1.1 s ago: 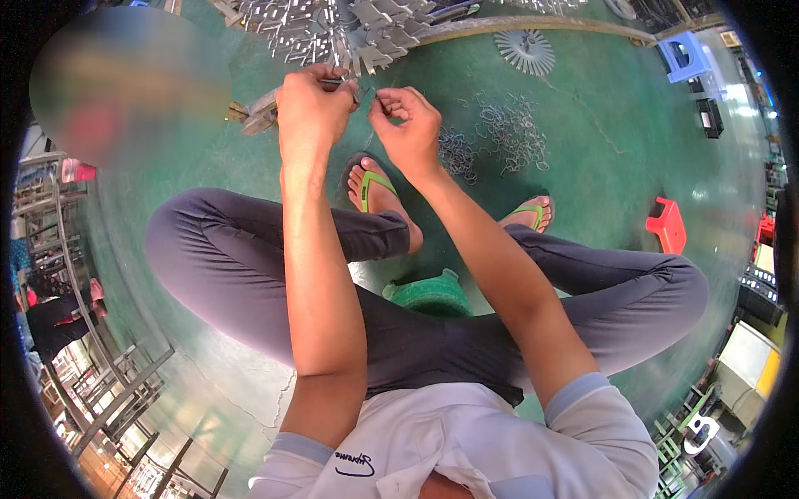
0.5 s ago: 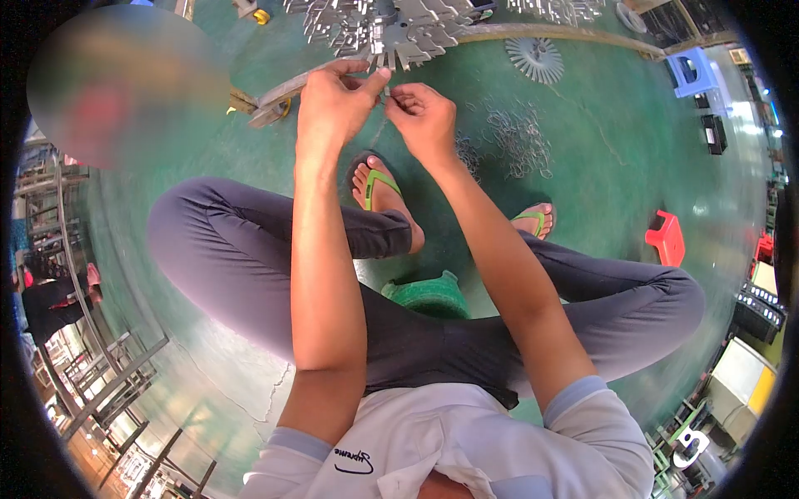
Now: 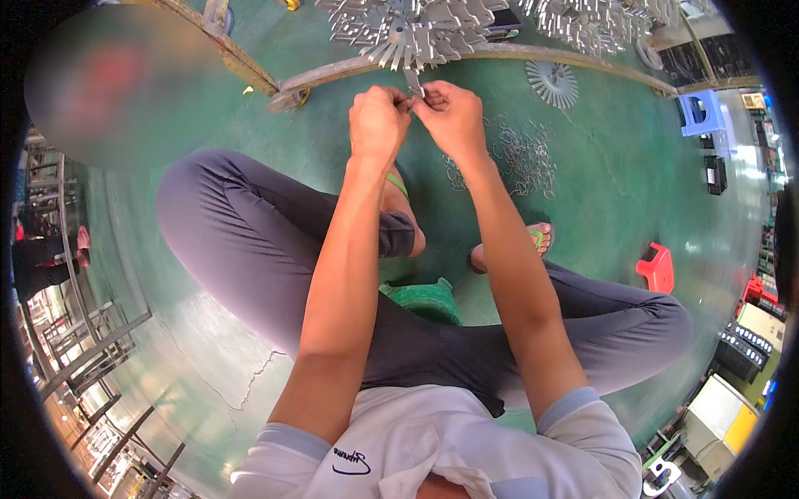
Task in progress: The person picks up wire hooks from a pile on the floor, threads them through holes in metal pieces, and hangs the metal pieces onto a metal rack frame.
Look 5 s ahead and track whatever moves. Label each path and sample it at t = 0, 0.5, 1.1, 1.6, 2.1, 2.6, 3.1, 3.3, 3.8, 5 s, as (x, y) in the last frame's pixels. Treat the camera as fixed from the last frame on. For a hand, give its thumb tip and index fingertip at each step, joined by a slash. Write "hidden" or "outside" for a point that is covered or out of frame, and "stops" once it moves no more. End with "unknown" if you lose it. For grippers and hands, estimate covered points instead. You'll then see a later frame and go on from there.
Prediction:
flat metal piece: (413, 82) (412, 75) (438, 72) (455, 92) (467, 97) (468, 102) (469, 106) (470, 106) (460, 101) (424, 89)
small wire hook: (409, 100) hidden hidden hidden (466, 116) (474, 196) hidden hidden hidden hidden
small wire hook: hidden hidden hidden hidden hidden hidden hidden hidden (490, 197) (434, 99)
left hand: (406, 102)/(402, 101) (401, 97)/(398, 96) (394, 77)/(407, 78) (445, 95)/(436, 98) (468, 100)/(458, 88) (469, 98)/(462, 92) (472, 98)/(464, 91) (472, 98)/(464, 91) (460, 92)/(454, 86) (425, 83)/(424, 73)
right hand: (414, 98)/(419, 91) (406, 85)/(421, 87) (427, 79)/(435, 85) (445, 103)/(458, 104) (459, 120)/(456, 114) (476, 200)/(476, 199) (483, 202)/(487, 199) (481, 197)/(486, 193) (491, 196)/(496, 196) (433, 111)/(437, 108)

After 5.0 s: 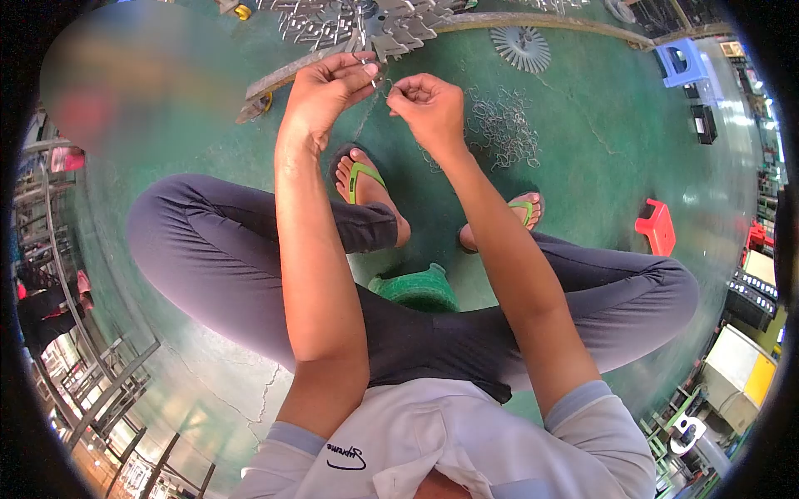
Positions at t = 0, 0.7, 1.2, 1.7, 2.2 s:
flat metal piece: (373, 75) (379, 75) (372, 71) (385, 55) (383, 65)
left hand: (372, 68)/(372, 57) (375, 102)/(371, 97) (365, 94)/(361, 94) (344, 71)/(346, 64) (353, 80)/(356, 73)
right hand: (389, 95)/(393, 91) (381, 97)/(388, 89) (369, 84)/(384, 82) (375, 65)/(385, 71) (379, 77)/(394, 79)

